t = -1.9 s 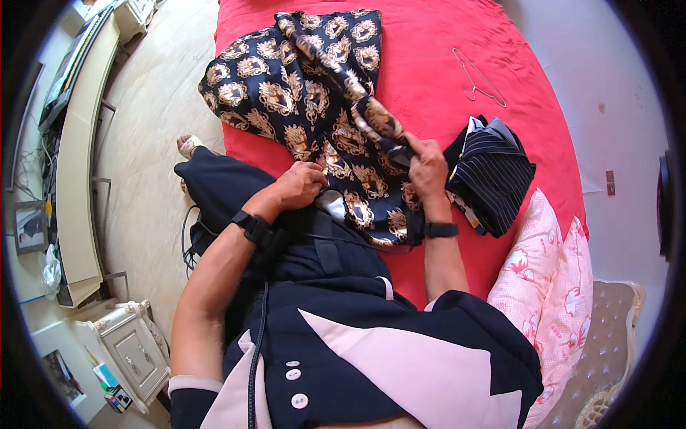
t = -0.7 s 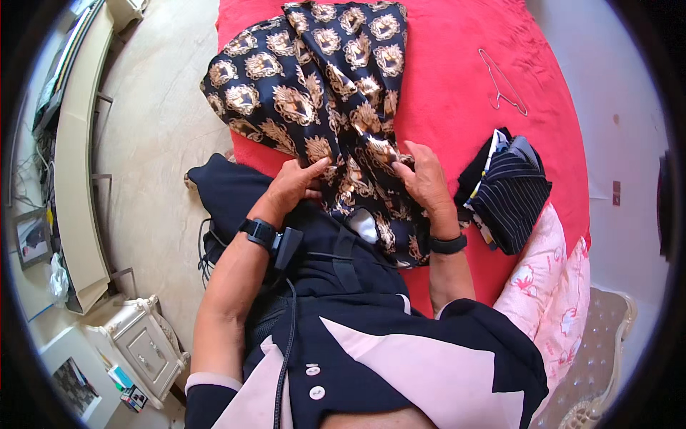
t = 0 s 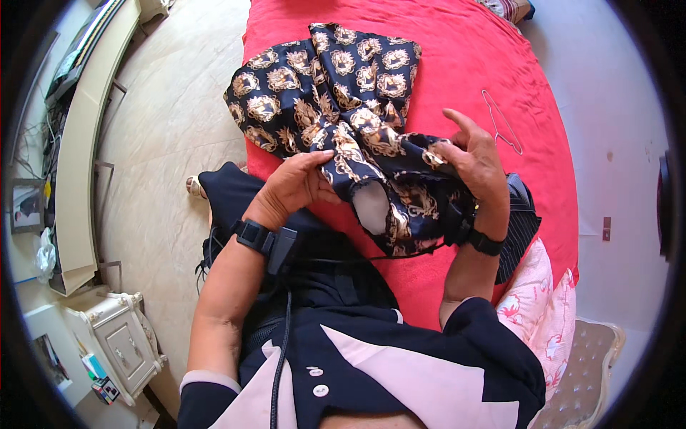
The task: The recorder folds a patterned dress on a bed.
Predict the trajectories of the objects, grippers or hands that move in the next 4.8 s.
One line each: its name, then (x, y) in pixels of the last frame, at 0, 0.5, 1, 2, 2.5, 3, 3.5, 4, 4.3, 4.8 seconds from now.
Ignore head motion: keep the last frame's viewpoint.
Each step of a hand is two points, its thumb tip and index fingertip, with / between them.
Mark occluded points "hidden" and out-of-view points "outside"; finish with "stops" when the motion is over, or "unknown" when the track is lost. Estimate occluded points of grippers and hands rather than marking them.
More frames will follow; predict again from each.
black dress with gold pattern: (348, 123) (348, 114) (325, 80) (334, 113) (334, 121) (332, 120) (333, 124) (334, 121) (333, 121) (331, 114)
left hand: (327, 152)/(345, 161) (311, 126)/(335, 131) (250, 118)/(256, 114) (318, 137)/(316, 142) (315, 158)/(318, 154) (319, 139)/(320, 135) (314, 159)/(313, 157) (310, 159)/(311, 158) (308, 158)/(310, 156) (308, 132)/(313, 112)
right hand: (442, 147)/(446, 117) (444, 145)/(441, 117) (403, 112)/(410, 101) (390, 147)/(394, 137) (388, 139)/(380, 133) (392, 132)/(385, 128) (386, 125)/(382, 123) (376, 132)/(367, 133) (383, 122)/(375, 122) (395, 102)/(389, 95)

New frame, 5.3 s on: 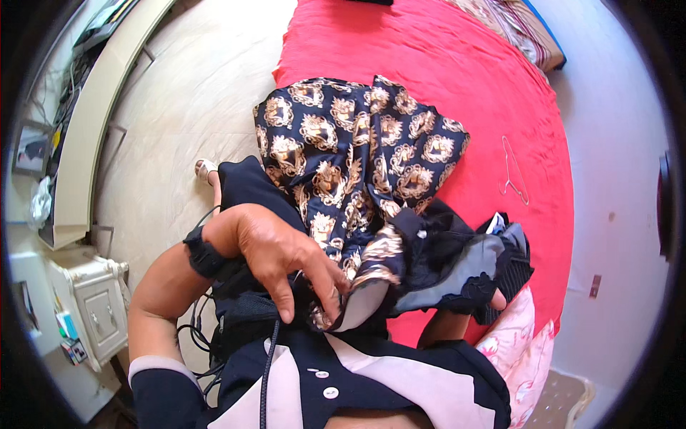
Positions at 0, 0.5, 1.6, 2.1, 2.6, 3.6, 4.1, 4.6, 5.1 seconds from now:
black dress with gold pattern: (359, 188) (368, 221) (361, 186) (354, 193) (356, 187) (326, 173) (276, 127) (282, 124) (253, 159)
left hand: (288, 328)/(330, 321) (332, 351)/(334, 337) (352, 224)/(347, 208) (256, 134)/(246, 137) (280, 130)/(284, 129) (278, 82)/(279, 69) (206, 48)/(184, 23) (109, 75)/(122, 61) (118, 142)/(127, 135)
right hand: (524, 266)/(509, 264) (488, 375)/(457, 367) (366, 253)/(351, 230) (431, 196)/(439, 196) (421, 177)/(435, 163) (392, 261)/(372, 236) (387, 201)/(391, 183) (402, 175)/(400, 163) (354, 180)/(343, 166)

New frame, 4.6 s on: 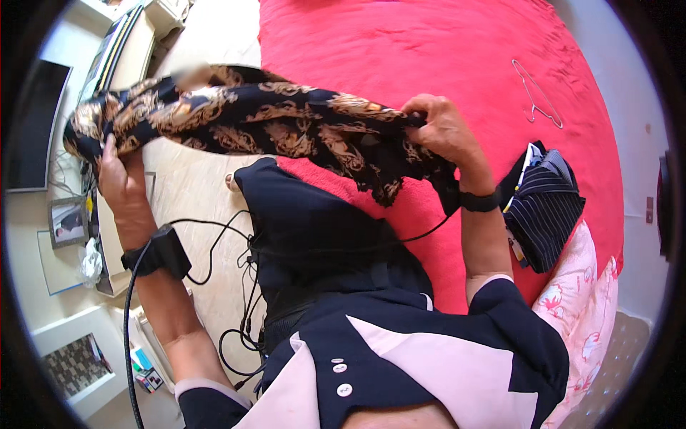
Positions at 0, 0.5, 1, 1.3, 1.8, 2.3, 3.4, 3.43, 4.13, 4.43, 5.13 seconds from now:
black dress with gold pattern: (268, 118) (264, 158) (279, 158) (295, 152) (301, 153) (289, 154) (283, 171) (283, 171) (342, 64) (367, 101) (370, 104)
left hand: (109, 135)/(116, 120) (143, 184)/(149, 175) (147, 190)/(153, 182) (151, 186)/(157, 179) (150, 185)/(156, 179) (161, 187)/(165, 180) (144, 195)/(153, 188) (144, 196)/(153, 189) (213, 121)/(242, 111) (281, 160)/(292, 168) (256, 142)/(261, 139)
right hand: (409, 128)/(404, 117) (364, 149)/(348, 138) (420, 133)/(420, 110) (456, 106)/(452, 104) (458, 147)/(475, 125) (408, 131)/(405, 115) (369, 198)/(358, 156) (364, 200)/(352, 160) (540, 97)/(544, 78) (460, 150)/(465, 122) (393, 144)/(389, 117)

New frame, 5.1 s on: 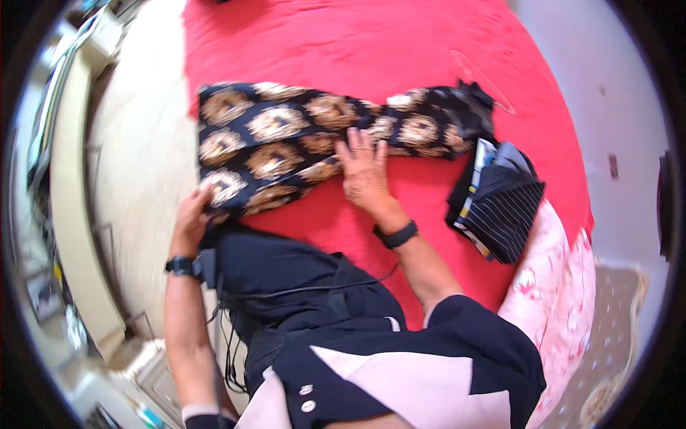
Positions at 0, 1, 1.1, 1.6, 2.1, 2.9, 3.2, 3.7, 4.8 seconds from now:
black dress with gold pattern: (319, 131) (314, 139) (311, 139) (317, 145) (307, 145) (400, 119) (377, 127) (328, 136) (343, 98)
left hand: (211, 190)/(214, 184) (209, 182)/(219, 186) (211, 179)/(217, 182) (178, 184)/(181, 178) (168, 134)/(181, 97) (328, 130)/(329, 138) (310, 132)/(307, 131) (254, 156)/(255, 156) (231, 136)/(224, 113)
right hand: (348, 168)/(340, 141) (382, 145)/(384, 126) (364, 149)/(375, 121) (347, 151)/(358, 123) (301, 203)/(313, 139) (379, 159)/(371, 145) (361, 193)/(345, 187) (346, 148)/(354, 124) (404, 120)/(403, 105)

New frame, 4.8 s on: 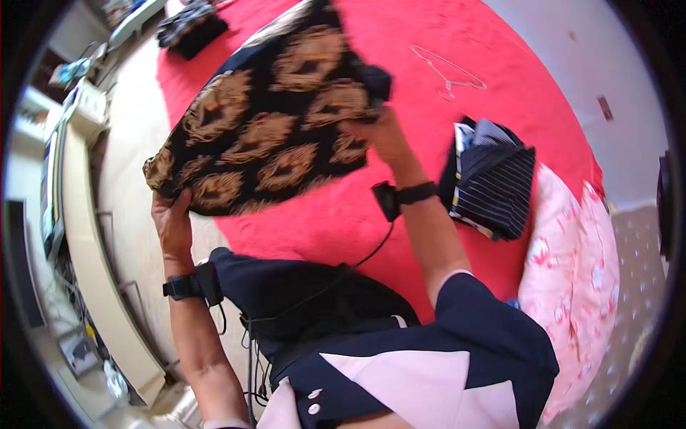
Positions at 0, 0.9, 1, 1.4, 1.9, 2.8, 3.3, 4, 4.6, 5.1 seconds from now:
black dress with gold pattern: (273, 123) (313, 164) (313, 163) (312, 167) (313, 173) (323, 171) (318, 171) (308, 179) stops
left hand: (186, 190)/(176, 171) (270, 194)/(268, 159) (272, 194)/(269, 156) (278, 191)/(274, 150) (267, 210)/(288, 183) (274, 215)/(292, 195) (318, 203)/(319, 188) (324, 180)/(334, 168) (296, 180)/(306, 173) (318, 184)/(312, 175)
right hand: (344, 125)/(341, 109) (382, 158)/(398, 126) (382, 159)/(397, 123) (395, 145)/(390, 133) (379, 213)/(378, 180) (413, 183)/(414, 179) (401, 172)/(395, 171) (394, 137)/(392, 123) (398, 152)/(393, 143) (385, 165)/(381, 154)

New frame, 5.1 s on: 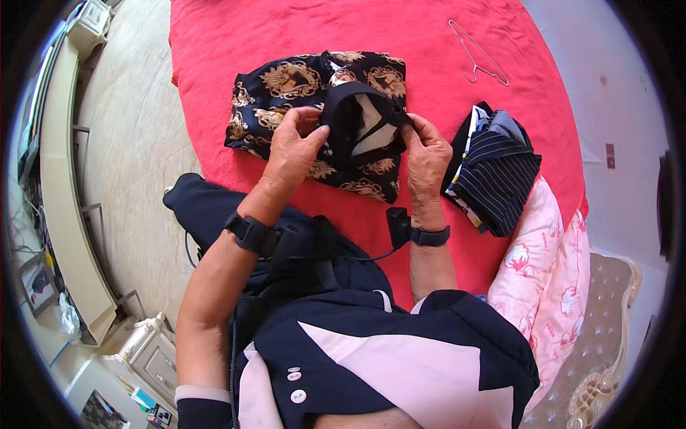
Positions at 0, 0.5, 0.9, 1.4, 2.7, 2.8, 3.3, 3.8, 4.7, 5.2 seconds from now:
left hand: (327, 127)/(322, 116) (349, 112)/(346, 97) (363, 132)/(363, 118) (313, 132)/(313, 111) (309, 150)/(312, 116) (311, 151)/(315, 115) (234, 107)/(216, 97) (228, 132)/(236, 127) (241, 145)/(247, 132) (239, 142)/(244, 132)
right hand: (402, 127)/(401, 115) (399, 136)/(400, 118) (404, 126)/(412, 114) (446, 140)/(448, 133) (420, 144)/(426, 141) (412, 142)/(417, 137) (423, 134)/(406, 136) (384, 150)/(384, 145) (420, 136)/(431, 126) (347, 153)/(341, 113)

